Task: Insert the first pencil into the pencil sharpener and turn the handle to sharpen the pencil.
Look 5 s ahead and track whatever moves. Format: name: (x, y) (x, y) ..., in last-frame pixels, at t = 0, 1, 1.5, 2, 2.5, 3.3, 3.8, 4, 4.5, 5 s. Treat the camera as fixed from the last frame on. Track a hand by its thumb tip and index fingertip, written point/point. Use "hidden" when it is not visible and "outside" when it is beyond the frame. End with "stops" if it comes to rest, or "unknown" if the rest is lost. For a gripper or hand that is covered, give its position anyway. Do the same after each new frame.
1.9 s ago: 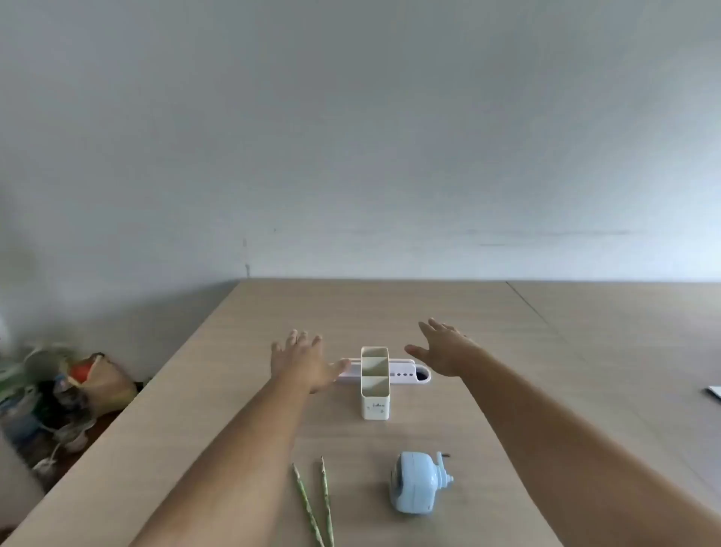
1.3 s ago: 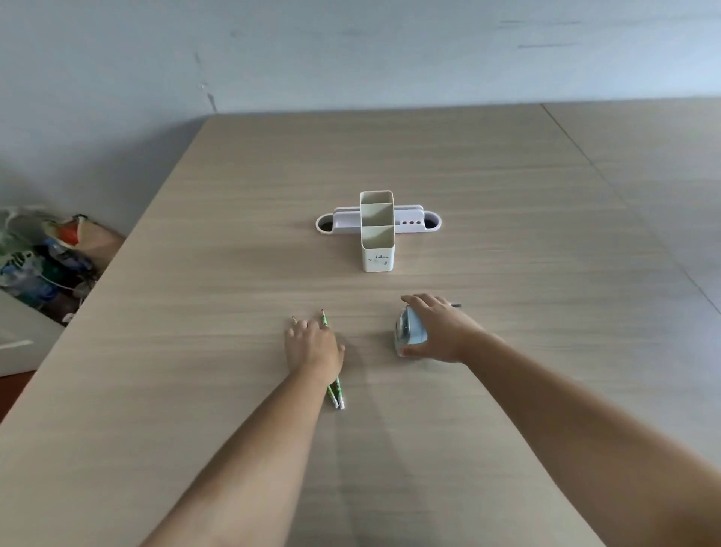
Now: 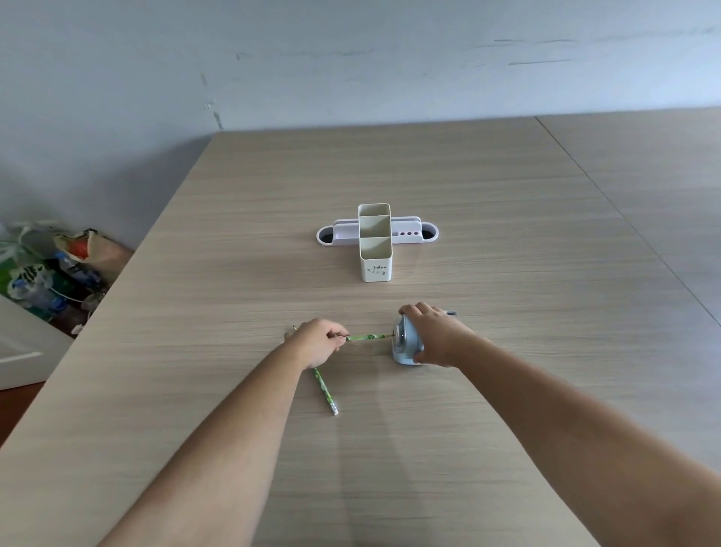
green patterned pencil: (351, 337) (364, 321) stops
left hand: (342, 335)/(352, 340) (381, 369)/(383, 294) (415, 359)/(409, 319) (416, 357)/(410, 319) stops
right hand: (415, 358)/(401, 307) (432, 368)/(426, 292) (444, 366)/(444, 376) (450, 361)/(452, 373) (452, 333)/(453, 347) (455, 350)/(458, 365) (450, 310)/(444, 321) (442, 352)/(443, 364) (456, 351)/(461, 364) (455, 322)/(454, 334)

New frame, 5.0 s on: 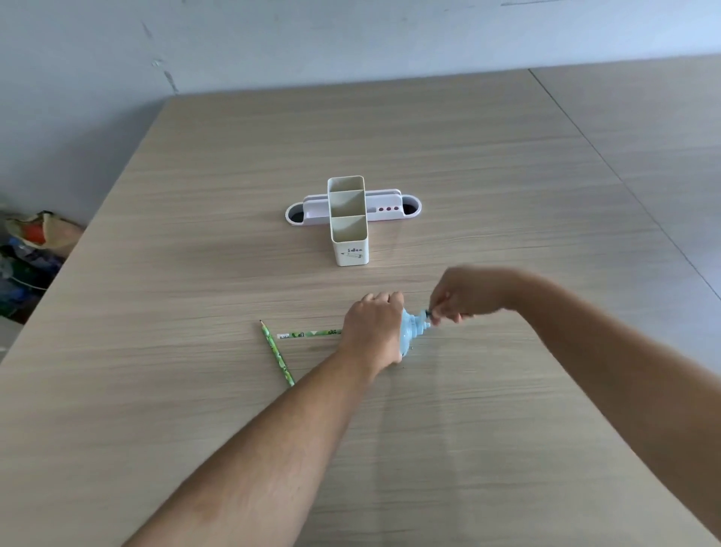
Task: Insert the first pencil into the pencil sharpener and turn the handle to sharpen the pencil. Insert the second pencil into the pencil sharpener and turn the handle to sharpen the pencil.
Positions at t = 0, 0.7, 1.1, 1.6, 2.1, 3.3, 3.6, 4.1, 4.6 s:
green patterned pencil: (319, 333) (319, 333) (319, 333) (345, 330) (317, 330) (317, 363) stops
green patterned pencil: (283, 364) (283, 364) (283, 364) (283, 364) (283, 364) (275, 377) (263, 365) (291, 341) (310, 337)
light blue crank pencil sharpener: (399, 329) (399, 330) (399, 330) (384, 336) stops
left hand: (394, 346)/(394, 307) (394, 348)/(392, 307) (407, 370)/(401, 288) (345, 337)/(340, 311) (291, 327)/(301, 325) (290, 361)/(274, 367) (279, 359)/(277, 366) (278, 332)/(285, 336) (297, 332)/(304, 338)
right hand: (438, 313)/(437, 326) (431, 339)/(431, 355) (439, 344)/(431, 339) (372, 343)/(368, 291) (377, 347)/(381, 307) (374, 348)/(376, 303) stops

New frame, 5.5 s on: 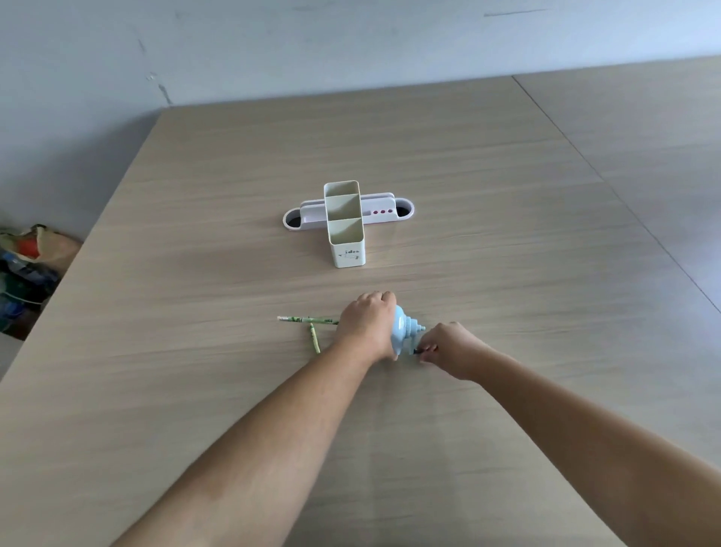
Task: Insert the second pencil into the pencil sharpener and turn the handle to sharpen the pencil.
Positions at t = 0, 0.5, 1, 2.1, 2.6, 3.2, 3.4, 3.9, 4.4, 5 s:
green patterned pencil: (321, 320) (321, 320) (321, 320) (321, 320) (321, 320) (321, 320) (321, 320) (321, 320) (321, 320) (342, 328)
light blue crank pencil sharpener: (393, 329) (393, 327) (393, 325) (393, 326) (393, 325) (392, 325) (392, 326) (393, 327) (391, 329) (378, 332)
left hand: (393, 352)/(386, 308) (399, 349)/(385, 305) (397, 349)/(385, 305) (396, 350)/(385, 305) (397, 351)/(386, 305) (395, 349)/(386, 304) (396, 349)/(385, 304) (395, 351)/(386, 305) (406, 366)/(396, 276) (339, 325)/(337, 321)
right hand: (421, 355)/(418, 355) (425, 345)/(429, 357) (433, 344)/(436, 362) (424, 333)/(420, 338) (431, 351)/(433, 363) (428, 307)/(427, 320) (420, 316)/(417, 321) (424, 320)/(424, 335) (439, 341)/(436, 344) (378, 346)/(364, 298)

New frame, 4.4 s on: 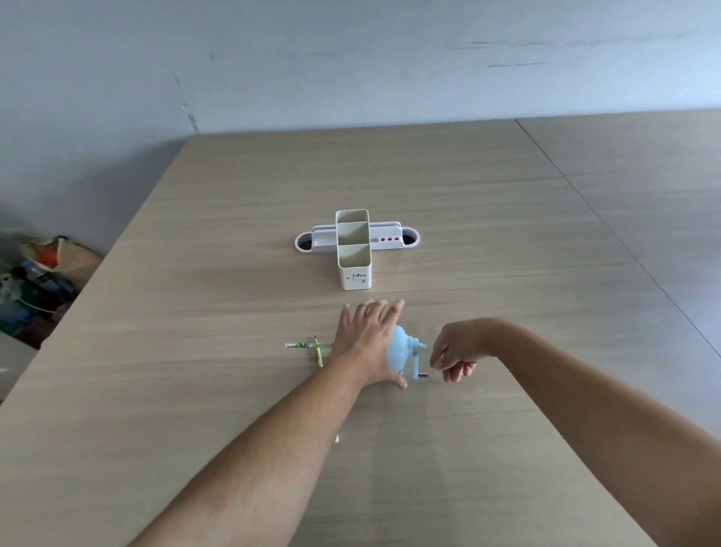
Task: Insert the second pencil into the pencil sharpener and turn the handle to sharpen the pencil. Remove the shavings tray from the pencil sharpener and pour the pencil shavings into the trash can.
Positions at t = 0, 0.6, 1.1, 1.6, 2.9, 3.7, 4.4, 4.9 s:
green patterned pencil: (324, 345) (349, 346) (294, 343) (304, 389) (308, 369) stops
translucent blue shavings tray: hidden hidden hidden hidden hidden hidden (452, 350) (295, 326)
left hand: (406, 387)/(400, 299) (344, 344)/(342, 340) (287, 346)/(284, 348) (313, 382)/(302, 380) (385, 368)/(386, 328) (388, 369)/(387, 329) (388, 370)/(387, 324) (308, 361)/(283, 309)
right hand: (439, 365)/(437, 367) (380, 366)/(369, 319) (382, 364)/(369, 318) (381, 363)/(370, 319) (410, 363)/(406, 313) (399, 380)/(398, 348) (468, 373)/(461, 334) (324, 349)/(301, 301)

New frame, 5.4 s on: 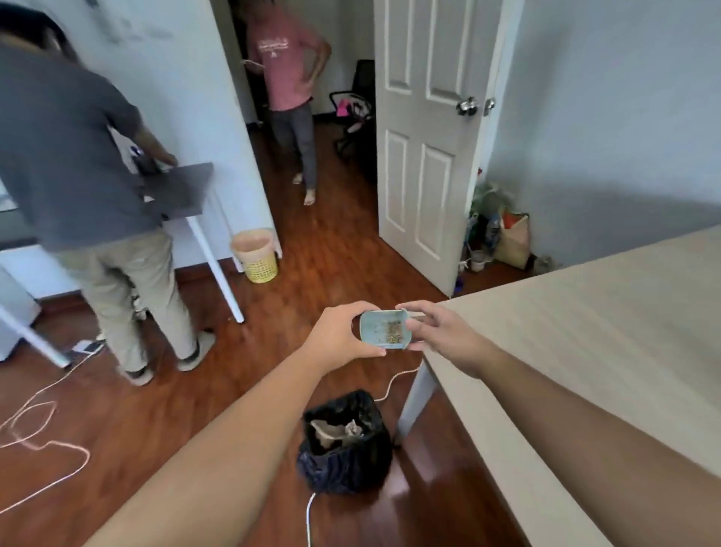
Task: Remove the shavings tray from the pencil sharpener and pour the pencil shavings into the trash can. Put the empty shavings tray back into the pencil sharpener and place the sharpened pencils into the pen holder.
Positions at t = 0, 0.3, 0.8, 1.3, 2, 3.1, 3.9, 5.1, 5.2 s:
translucent blue shavings tray: (385, 328) (303, 332) (343, 396) (338, 420) (335, 384) outside outside hidden hidden
left hand: (385, 355)/(382, 319) (302, 353)/(302, 326) (319, 437)/(307, 421) (319, 453)/(306, 434) (321, 413)/(307, 393) outside outside outside outside
right hand: (405, 324)/(396, 314) (317, 326)/(310, 321) (350, 396)/(345, 389) (356, 426)/(344, 418) (346, 376)/(342, 373) outside outside outside outside

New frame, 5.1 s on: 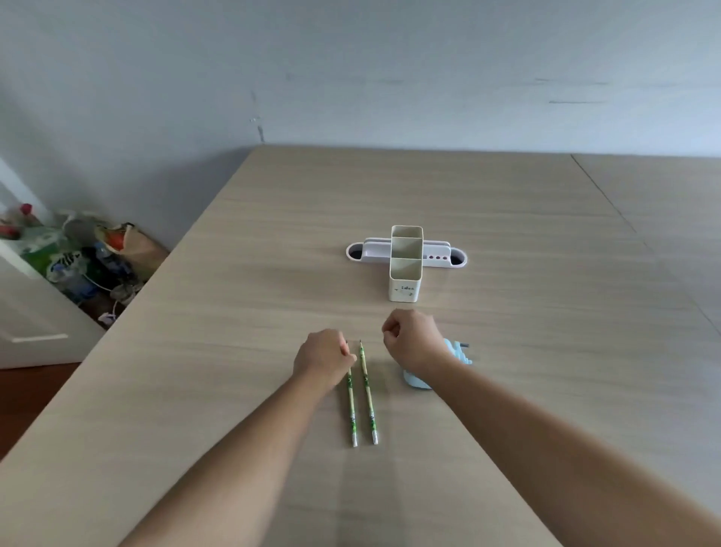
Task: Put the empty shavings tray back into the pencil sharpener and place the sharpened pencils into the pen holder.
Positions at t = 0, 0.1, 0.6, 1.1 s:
green patterned pencil: (368, 391) (368, 391) (371, 392) (409, 231)
green patterned pencil: (350, 394) (351, 392) (318, 392) (346, 251)
left hand: (352, 357)/(350, 359) (356, 376)/(345, 378) (319, 388)/(308, 389) (348, 257)/(342, 258)
right hand: (397, 330)/(385, 332) (382, 350)/(373, 353) (375, 359)/(370, 358) (416, 215)/(415, 229)

